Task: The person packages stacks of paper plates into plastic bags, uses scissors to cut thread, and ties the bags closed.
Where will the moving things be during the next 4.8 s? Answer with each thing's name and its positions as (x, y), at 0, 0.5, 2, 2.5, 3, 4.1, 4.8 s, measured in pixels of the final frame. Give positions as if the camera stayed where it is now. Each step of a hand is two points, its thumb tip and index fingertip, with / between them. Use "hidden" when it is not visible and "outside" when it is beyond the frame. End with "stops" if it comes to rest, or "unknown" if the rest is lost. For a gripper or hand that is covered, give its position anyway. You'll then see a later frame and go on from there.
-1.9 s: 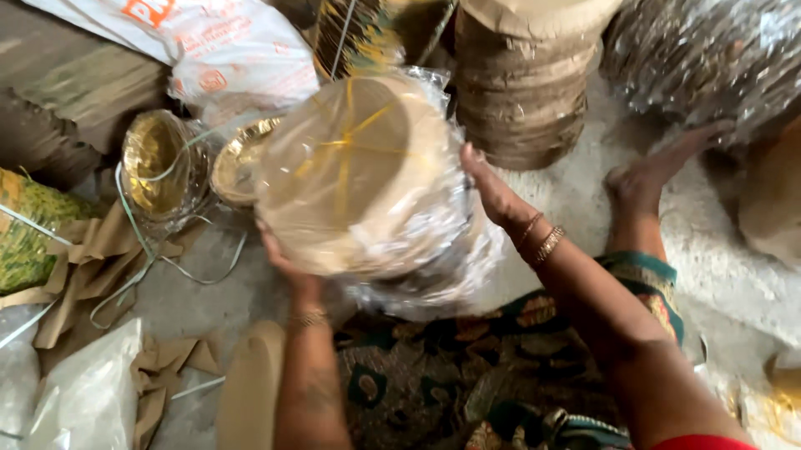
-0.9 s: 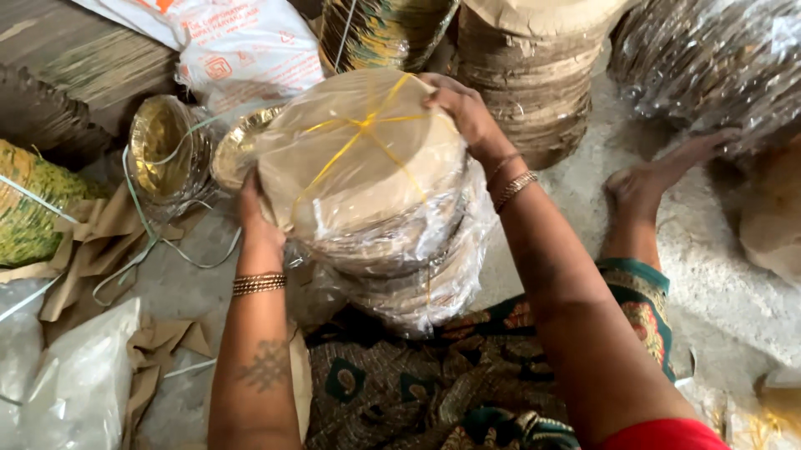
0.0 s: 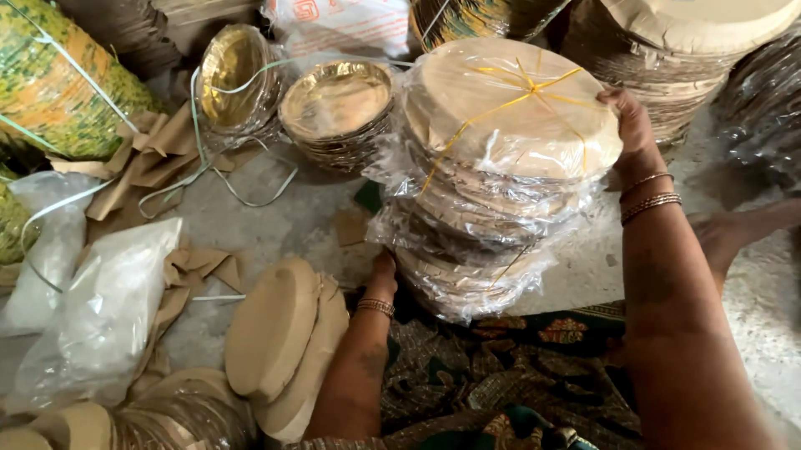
plastic-wrapped bundle of paper plates tied with yellow string: (488, 175) (532, 210) (555, 233) (557, 230) (575, 229) (556, 260) (560, 282)
left hand: (380, 242)/(388, 247) (381, 240)/(390, 250) (420, 187)/(422, 205) (309, 220)/(327, 214) (442, 233)/(461, 224) (434, 274)/(450, 275) (422, 263)/(436, 261)
right hand: (606, 96)/(594, 92) (685, 181)/(675, 182) (753, 246)/(699, 236) (710, 232)/(704, 227) (727, 211)/(713, 206) (691, 187)/(675, 209) outside/(776, 285)

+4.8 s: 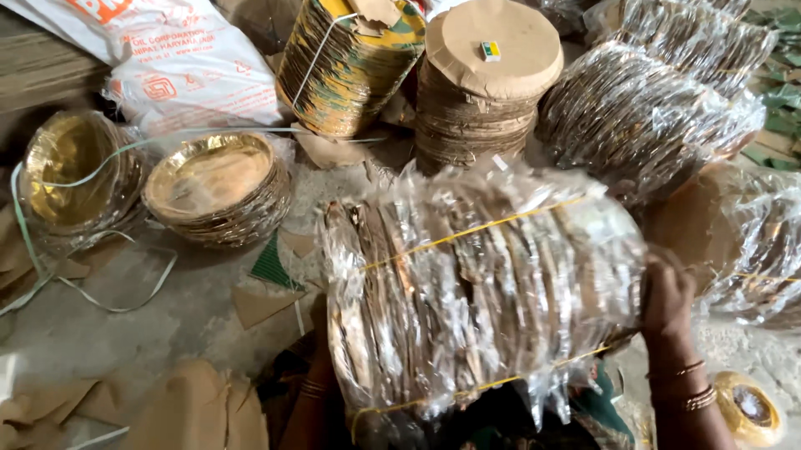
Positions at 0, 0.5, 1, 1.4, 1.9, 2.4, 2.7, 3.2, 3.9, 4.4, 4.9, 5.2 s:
plastic-wrapped bundle of paper plates tied with yellow string: (478, 294) (442, 287) (442, 278) (454, 288) (448, 282) (456, 291) (458, 302) (466, 289) (479, 323) (433, 291) (446, 295) (442, 298)
left hand: (347, 308)/(360, 302) (319, 275)/(323, 267) (350, 273)/(308, 256) (363, 281)/(343, 258) (359, 265)/(341, 244) (389, 234)/(353, 205) (481, 310)/(466, 267) (477, 282)/(462, 256) (287, 320)/(289, 301) (318, 353)/(324, 347) (355, 336)/(336, 317) (461, 333)/(449, 311)
right hand: (649, 263)/(631, 257) (573, 250)/(575, 235) (501, 278)/(532, 219) (373, 263)/(405, 173) (407, 263)/(418, 168) (389, 314)/(409, 242) (415, 388)/(430, 320) (415, 371)/(431, 300) (501, 346)/(512, 310) (539, 301)/(543, 277) (567, 295)/(560, 257) (568, 307)/(562, 263)

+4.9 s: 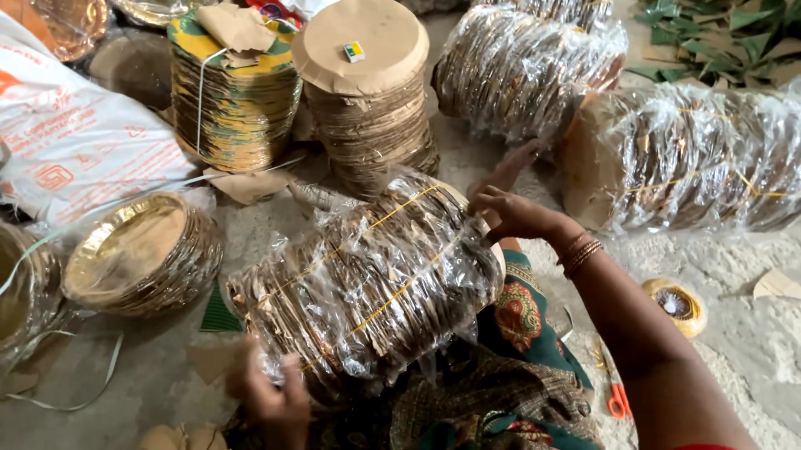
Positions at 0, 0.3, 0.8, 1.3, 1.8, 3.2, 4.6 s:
plastic-wrapped bundle of paper plates tied with yellow string: (365, 288) (365, 291) (355, 299) (345, 289) (341, 296) (345, 299) (353, 299)
left hand: (283, 356)/(263, 345) (391, 316)/(374, 300) (435, 254)/(427, 245) (414, 268)/(410, 264) (467, 310)/(423, 263) (444, 328)/(432, 329) (430, 239)/(414, 228)
right hand: (483, 247)/(466, 214) (489, 257)/(470, 219) (477, 279)/(475, 245) (463, 316)/(468, 280) (474, 325)/(460, 266) (476, 347)/(476, 321) (479, 257)/(473, 226)

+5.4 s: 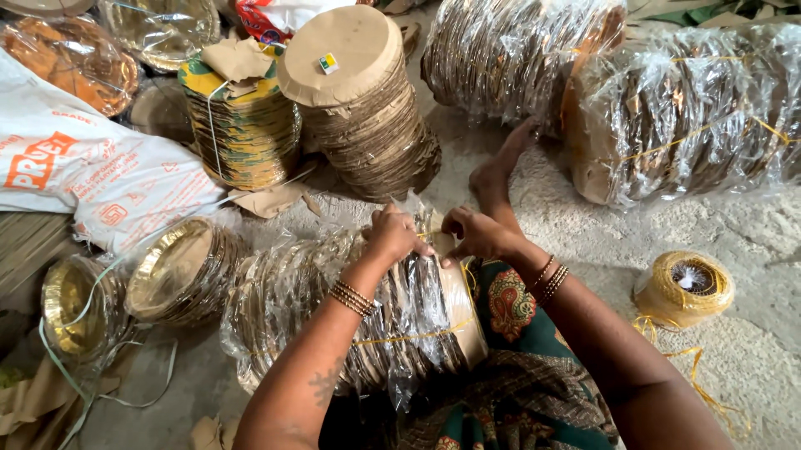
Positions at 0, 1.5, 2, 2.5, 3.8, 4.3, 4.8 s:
plastic-wrapped bundle of paper plates tied with yellow string: (354, 306) (355, 190) stops
spool of white twine: hidden outside outside outside (597, 438) (575, 439) (563, 426)
left hand: (434, 252)/(411, 243) outside outside outside outside/(586, 383) (587, 445)/(580, 411) (574, 435)/(568, 421)

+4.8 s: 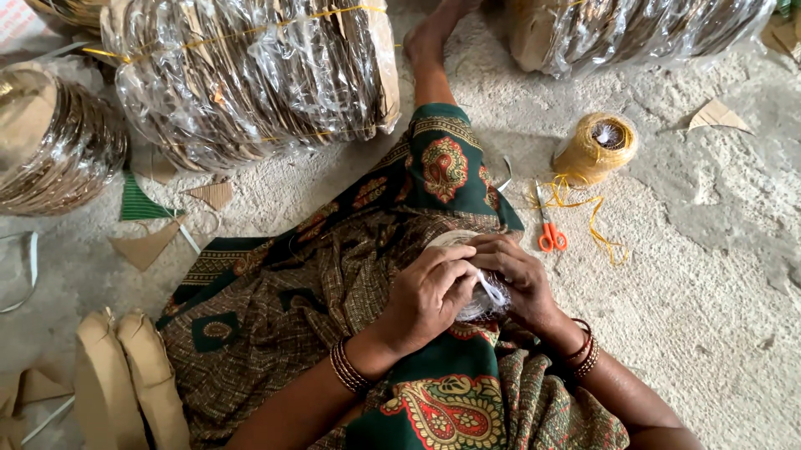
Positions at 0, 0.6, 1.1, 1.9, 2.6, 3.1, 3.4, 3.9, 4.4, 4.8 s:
left hand: (475, 279)/(471, 267) (461, 274)/(456, 266) (462, 276)/(456, 270) (446, 255)/(450, 255) (463, 258)/(465, 254) (464, 249)/(461, 247) (465, 252)/(461, 252) (461, 246)/(459, 248) (464, 250)/(463, 250) (468, 250)/(467, 240)
right hand: (469, 283)/(468, 262) (482, 270)/(476, 262) (475, 284)/(470, 270) (479, 269)/(483, 255) (472, 266)/(474, 253) (473, 261)/(475, 249) (480, 254)/(482, 244) (471, 263)/(472, 249) (475, 262)/(474, 250) (468, 258)/(470, 247)

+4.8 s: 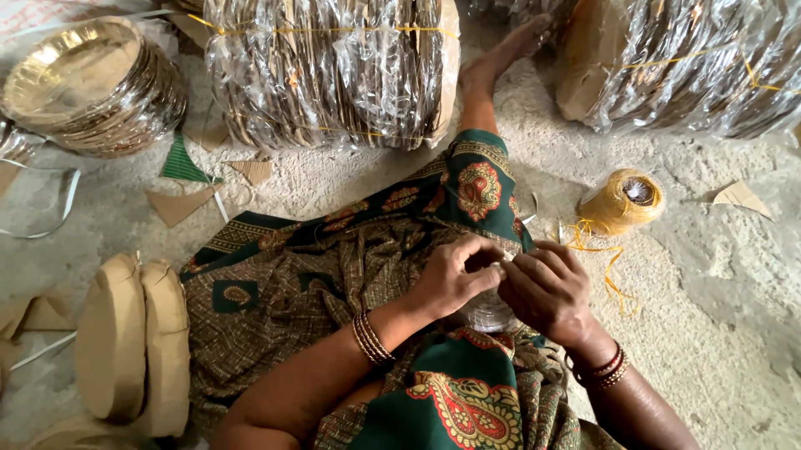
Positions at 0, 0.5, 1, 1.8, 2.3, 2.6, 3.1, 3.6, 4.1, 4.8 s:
left hand: (498, 269)/(498, 260) (492, 259)/(496, 256) (490, 258)/(499, 246) (483, 253)/(488, 256) (500, 264)/(503, 259) (513, 288)/(519, 264) (511, 271)/(517, 267) (501, 264)/(500, 261) (501, 266)/(502, 259) (503, 281)/(505, 272)
right hand: (498, 276)/(504, 265) (498, 268)/(506, 262) (502, 267)/(510, 255) (504, 274)/(508, 263) (507, 270)/(507, 263) (527, 267)/(530, 266) (514, 274)/(515, 259) (508, 281)/(513, 270) (502, 291)/(511, 280) (514, 292)/(522, 282)

